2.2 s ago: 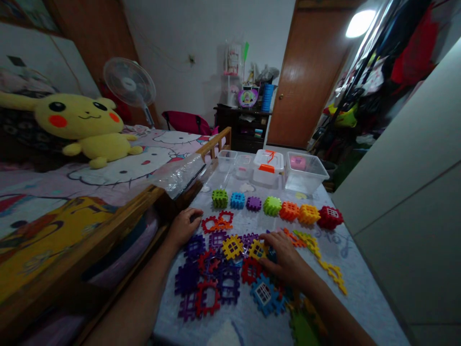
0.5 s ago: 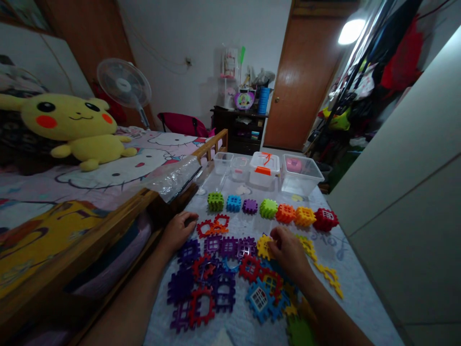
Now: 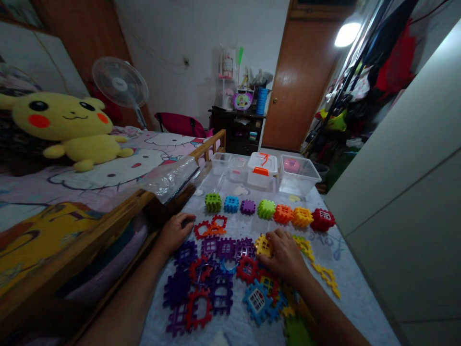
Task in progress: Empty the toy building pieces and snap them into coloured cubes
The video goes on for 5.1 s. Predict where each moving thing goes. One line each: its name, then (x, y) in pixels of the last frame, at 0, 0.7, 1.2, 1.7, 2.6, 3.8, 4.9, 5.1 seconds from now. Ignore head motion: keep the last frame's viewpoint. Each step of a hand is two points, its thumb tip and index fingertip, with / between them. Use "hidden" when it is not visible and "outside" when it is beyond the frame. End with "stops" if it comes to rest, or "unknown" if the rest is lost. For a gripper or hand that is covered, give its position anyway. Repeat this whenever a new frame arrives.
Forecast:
yellow window tile: (263, 248) (263, 244) (293, 226) (303, 213) hidden hidden hidden hidden
yellow window tile: (264, 243) (264, 240) (292, 221) (303, 210) stops
blue tile with white window: (256, 301) (256, 301) (256, 301) (256, 301) (256, 301) (256, 301) (277, 275) (285, 278)
left hand: (194, 223)/(195, 221) (194, 223)/(195, 221) (195, 223)/(195, 221) (194, 223)/(195, 220) (195, 224)/(195, 221) (195, 223)/(195, 221) (200, 230)/(203, 225) (205, 235)/(209, 225)
right hand: (262, 253)/(265, 240) (259, 246)/(268, 242) (287, 230)/(291, 219) (304, 217)/(301, 206) (312, 243)/(305, 236) (312, 243)/(316, 245) (287, 291)/(266, 271) (284, 288)/(278, 273)

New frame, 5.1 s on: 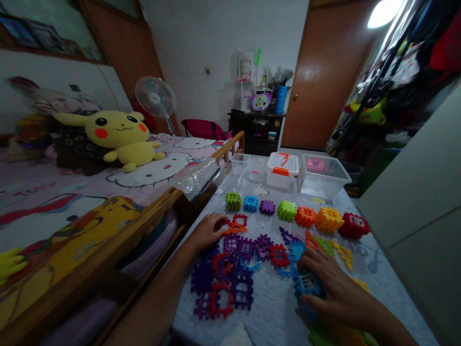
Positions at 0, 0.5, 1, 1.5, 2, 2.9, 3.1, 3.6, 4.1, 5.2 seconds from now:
red open frame tile: (239, 221) (246, 221) (246, 223) (256, 221) (258, 231) (284, 257) (281, 259) (278, 259) (277, 259) (296, 253)
red open frame tile: (225, 227) hidden hidden hidden hidden (235, 231) stops
red square tile: (279, 255) (279, 255) (279, 255) (279, 255) (279, 255) (279, 255) (279, 255) (281, 267) (280, 267) (297, 261)
left hand: (226, 232)/(230, 223) (237, 232)/(243, 225) (244, 230)/(249, 221) (258, 225)/(262, 219) (258, 240)/(262, 229) (290, 271)/(287, 246) (276, 249)/(274, 232) (215, 225)/(213, 218) (225, 230)/(225, 224) (239, 293)/(243, 250)
right hand: (307, 293)/(300, 277) (307, 258)/(308, 263) (306, 258)/(308, 262) (307, 259)/(308, 264) (305, 259)/(308, 265) (306, 258)/(306, 260) (300, 264)/(293, 251) (284, 273)/(277, 256) (282, 275)/(270, 254) (298, 263)/(286, 242)

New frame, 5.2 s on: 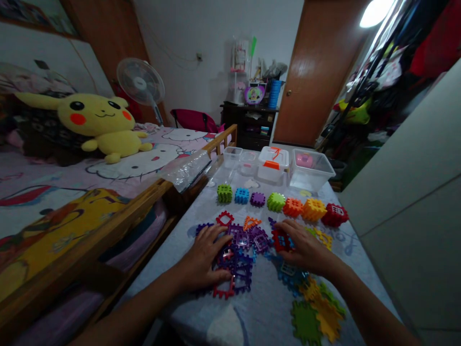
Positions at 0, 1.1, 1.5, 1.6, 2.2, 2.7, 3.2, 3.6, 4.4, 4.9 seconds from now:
red open frame tile: (282, 239) (334, 211) (338, 210) stops
red open frame tile: (225, 219) (225, 219) (225, 219) (225, 219) (226, 219) (226, 220) (229, 206) (234, 222) stops
red square tile: (281, 242) (334, 215) hidden hidden hidden hidden hidden hidden hidden hidden
left hand: (228, 279)/(232, 239) (215, 218)/(214, 216) (213, 220)/(213, 217) (211, 219)/(213, 217) (225, 224)/(224, 217) (220, 221)/(223, 217) (228, 211)/(232, 209) (231, 232)/(233, 230) (249, 243)/(255, 239) (248, 308)/(258, 272)
right hand: (283, 249)/(274, 231) (337, 216)/(331, 207) (335, 215)/(335, 198) (331, 220)/(330, 204) (299, 240)/(294, 238) (302, 238)/(297, 239) stops

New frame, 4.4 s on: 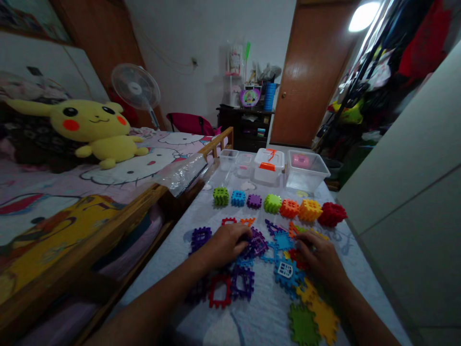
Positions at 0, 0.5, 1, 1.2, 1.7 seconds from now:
red arched frame tile: (298, 259) (298, 259) (298, 259) (300, 258) (303, 250)
left hand: (246, 245)/(252, 242) (245, 313)/(255, 275) (252, 293)/(263, 269) (267, 273)/(274, 247) (222, 231)/(228, 219)
right hand: (299, 241)/(294, 241) (301, 241)/(296, 241) (302, 246)/(295, 241) (302, 265)/(292, 243) (300, 258)/(295, 236)

